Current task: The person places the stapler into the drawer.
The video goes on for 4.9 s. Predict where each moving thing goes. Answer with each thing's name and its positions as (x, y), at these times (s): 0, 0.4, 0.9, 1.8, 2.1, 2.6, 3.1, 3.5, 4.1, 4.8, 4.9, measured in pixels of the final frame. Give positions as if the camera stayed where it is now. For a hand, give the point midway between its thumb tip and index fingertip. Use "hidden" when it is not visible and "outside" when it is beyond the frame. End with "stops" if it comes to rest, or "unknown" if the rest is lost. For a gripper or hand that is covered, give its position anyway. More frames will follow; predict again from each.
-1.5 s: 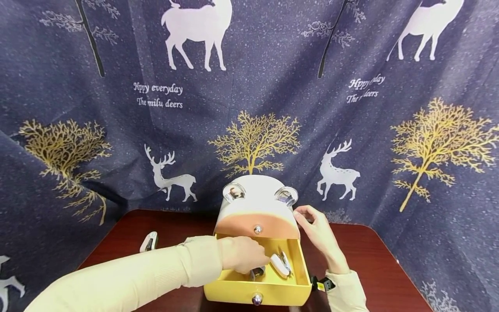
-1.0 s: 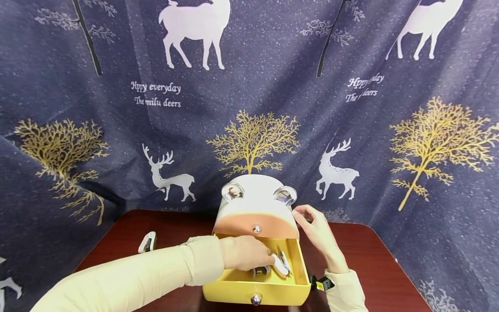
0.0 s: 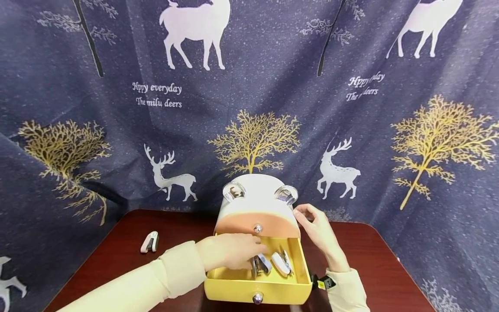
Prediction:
left hand: (258, 264) (254, 253) (232, 240) (179, 238) (171, 239) (161, 234) (153, 236) (148, 241) (148, 250) stops

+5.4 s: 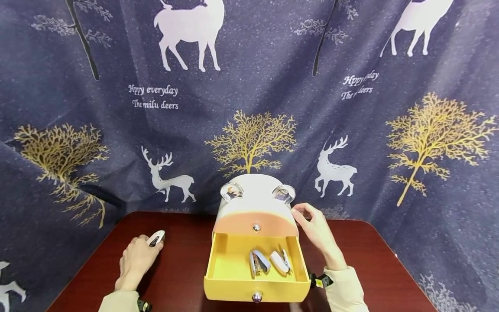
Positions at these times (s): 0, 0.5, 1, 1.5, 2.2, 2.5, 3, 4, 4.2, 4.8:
white and grey stapler: (156, 238) (167, 228) (182, 224) (203, 232) (227, 243) (233, 243) (237, 250) (239, 255) stops
left hand: (152, 244) (166, 233) (182, 229) (202, 239) (225, 248) (230, 247) (234, 254) (230, 262) (231, 262) (236, 256)

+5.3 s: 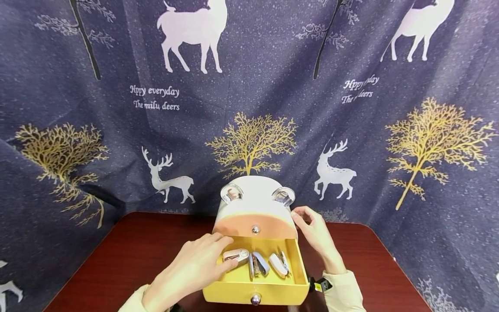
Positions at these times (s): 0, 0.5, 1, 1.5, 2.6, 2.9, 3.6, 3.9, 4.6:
yellow drawer: (256, 278) (256, 278) (256, 278) (256, 278) (256, 279) (256, 277) (254, 263) (255, 260) (255, 253)
left hand: (234, 253) (241, 264) (246, 275) (254, 295) (254, 304) (254, 301) (251, 285) (252, 279) (253, 267)

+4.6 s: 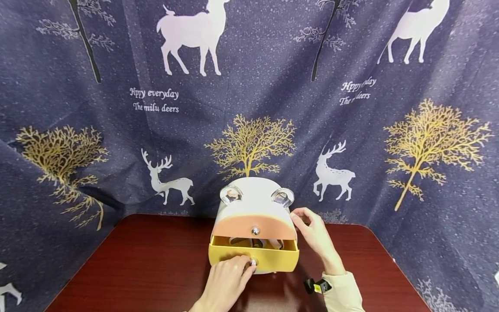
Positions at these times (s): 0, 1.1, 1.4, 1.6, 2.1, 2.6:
left hand: (252, 268) (251, 259) stops

